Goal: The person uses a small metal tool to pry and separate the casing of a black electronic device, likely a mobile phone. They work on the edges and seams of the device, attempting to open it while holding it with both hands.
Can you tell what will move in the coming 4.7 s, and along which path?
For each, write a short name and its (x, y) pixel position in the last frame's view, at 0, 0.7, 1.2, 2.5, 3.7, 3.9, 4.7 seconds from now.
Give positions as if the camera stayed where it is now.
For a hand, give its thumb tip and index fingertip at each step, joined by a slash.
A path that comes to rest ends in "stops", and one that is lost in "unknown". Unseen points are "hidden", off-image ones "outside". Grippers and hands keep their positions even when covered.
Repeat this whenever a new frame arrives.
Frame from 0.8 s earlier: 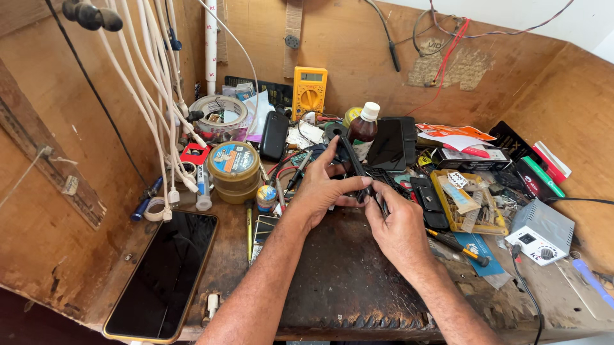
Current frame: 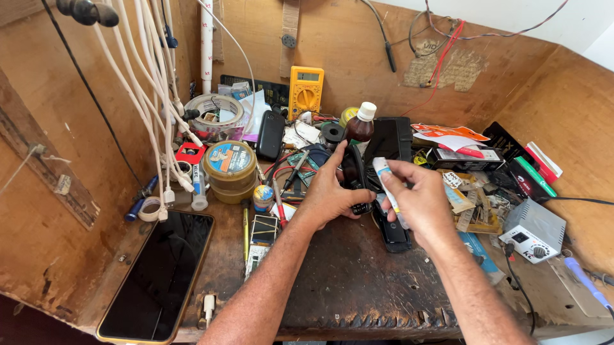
small white glue tube with metal tip: (390, 191) (375, 181) (372, 176) (373, 171) (362, 153) (361, 153) (389, 182)
right hand: (382, 175)/(379, 166) (371, 177)/(373, 169) (371, 177)/(374, 169) (367, 166)/(368, 163) (362, 162)/(366, 157) (364, 160)/(366, 158) (381, 162)/(381, 168)

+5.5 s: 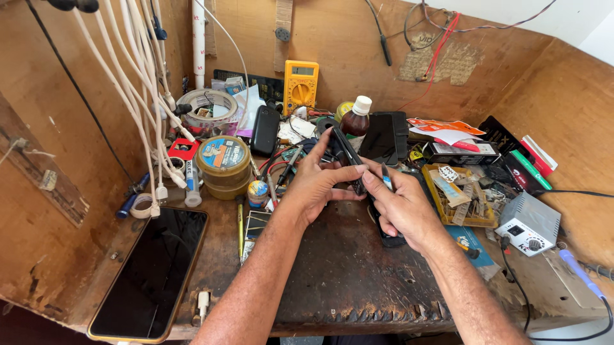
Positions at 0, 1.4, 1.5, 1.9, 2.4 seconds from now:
small white glue tube with metal tip: (388, 182) (401, 185) (402, 188) (400, 188) hidden
left hand: (358, 172)/(331, 131) (348, 151)/(350, 136) (350, 154)/(349, 135) (362, 174)/(340, 140) (361, 174)/(351, 145)
right hand: (367, 174)/(354, 162) (379, 178)/(381, 164) (370, 186)/(372, 164) (371, 185)/(368, 170) (371, 182)/(369, 172)

